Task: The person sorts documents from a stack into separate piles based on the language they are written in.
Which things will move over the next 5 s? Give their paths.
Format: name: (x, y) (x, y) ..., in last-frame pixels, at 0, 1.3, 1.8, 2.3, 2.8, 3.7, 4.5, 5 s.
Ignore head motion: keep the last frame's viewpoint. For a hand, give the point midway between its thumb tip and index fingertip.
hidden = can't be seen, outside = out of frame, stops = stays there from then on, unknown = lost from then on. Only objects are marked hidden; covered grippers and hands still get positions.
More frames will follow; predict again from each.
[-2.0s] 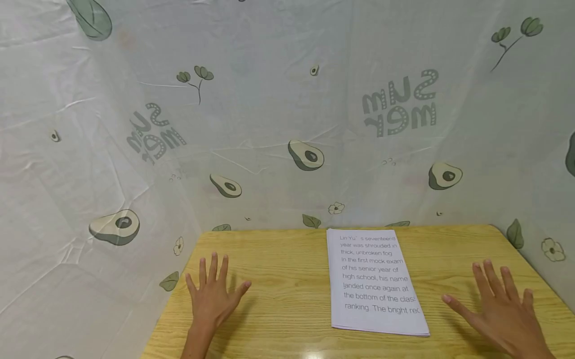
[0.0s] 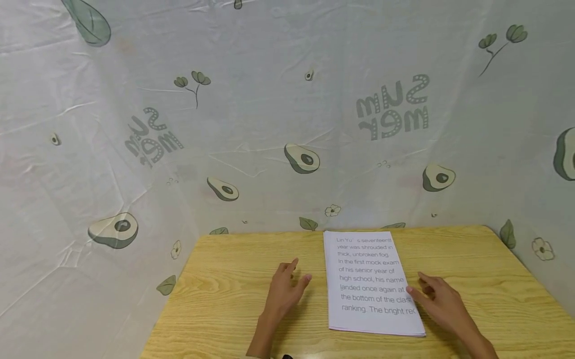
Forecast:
left hand: (308, 266) (337, 278) (338, 278) (337, 274) (337, 278) (335, 278) (332, 272) (331, 270)

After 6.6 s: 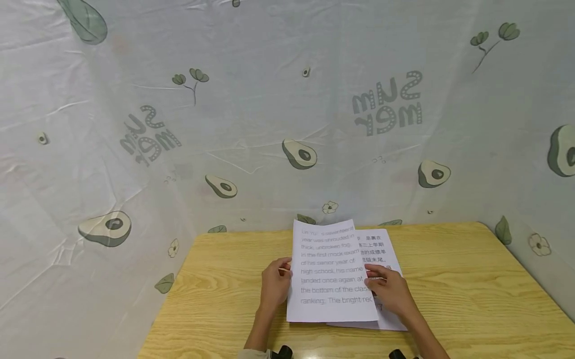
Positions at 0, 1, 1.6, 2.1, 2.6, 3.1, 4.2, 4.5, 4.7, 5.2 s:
white sheet with English text: (328, 270) (286, 277) (274, 280) stops
white sheet with Chinese text: (378, 261) (378, 261) (378, 261) (378, 261) (378, 261) (378, 261) (378, 261) (378, 261) (378, 261) (367, 282)
left hand: (296, 266) (257, 274) (244, 276) (244, 276) (243, 274) (256, 267) (308, 258) (319, 258) (326, 260) (332, 265)
right hand: (370, 273) (325, 278) (312, 279) (310, 280) (310, 280) (334, 272) (403, 265) (411, 266) (411, 267) (407, 271)

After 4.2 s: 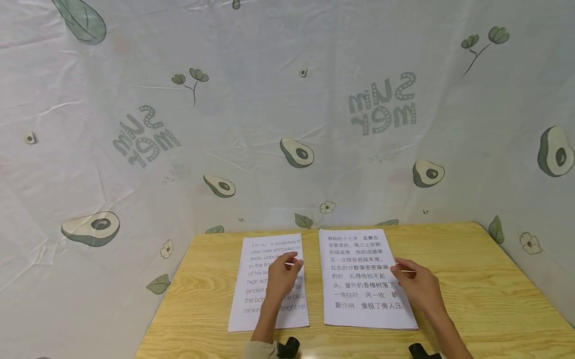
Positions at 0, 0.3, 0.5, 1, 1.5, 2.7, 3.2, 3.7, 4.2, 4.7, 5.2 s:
white sheet with Chinese text: (362, 275) (362, 275) (362, 275) (361, 275) (352, 275) (349, 273) (353, 271) (365, 270) (381, 269) (401, 271) (420, 272)
left hand: (305, 258) (317, 258) (324, 259) (329, 264) (321, 268) (321, 263) (322, 262) (332, 261) (346, 262) (366, 262) (384, 261)
right hand: (399, 264) (407, 265) (408, 266) (404, 269) (392, 271) (388, 269) (393, 265) (407, 266) (425, 265) (446, 267) (464, 269)

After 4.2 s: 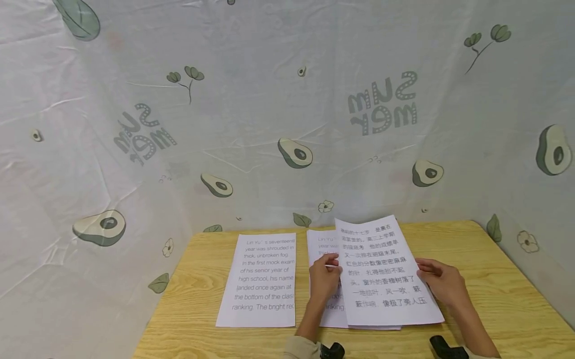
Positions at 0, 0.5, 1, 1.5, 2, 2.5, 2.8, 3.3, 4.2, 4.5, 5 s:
white sheet with Chinese text: (380, 269) (400, 271) (418, 272) (432, 275) stops
left hand: (345, 262) (364, 262) (382, 261) (395, 265) (399, 267) (400, 267) (394, 259) (365, 257) (321, 257) (314, 260) (316, 265)
right hand: (423, 265) (445, 267) (463, 268) (478, 270) (478, 271) (478, 271) (480, 271) (450, 265) (406, 263) (397, 266) (390, 270)

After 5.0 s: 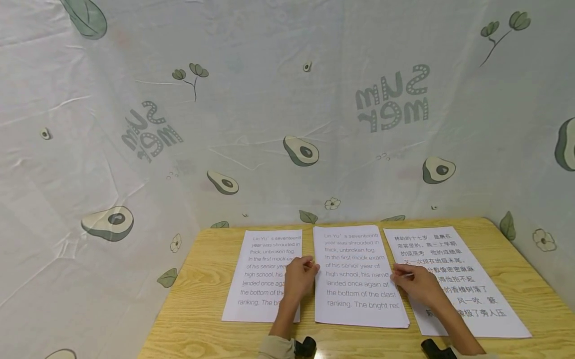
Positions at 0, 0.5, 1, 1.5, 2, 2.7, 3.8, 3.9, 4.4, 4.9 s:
white sheet with English text: (355, 273) (355, 273) (355, 272) (355, 271) (346, 266) (320, 265) (283, 269) (280, 270) (273, 271) (270, 272)
left hand: (322, 262) (326, 266) (327, 262) (324, 263) (314, 260) (289, 260) (255, 263) (252, 264) (244, 265) (242, 266)
right hand: (398, 270) (395, 272) (394, 271) (396, 269) (388, 265) (361, 264) (321, 267) (319, 268) (309, 271) (306, 272)

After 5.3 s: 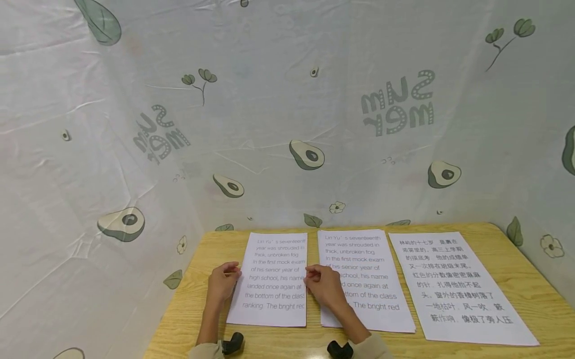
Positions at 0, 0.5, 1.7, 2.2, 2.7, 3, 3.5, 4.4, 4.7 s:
left hand: (245, 269) (257, 263) (324, 262) (329, 266) (330, 269) (330, 267) (333, 266) (328, 266) (323, 265)
right hand: (310, 274) (326, 272) (398, 268) (403, 273) (400, 274) (399, 273) (399, 272) (400, 270) (396, 268)

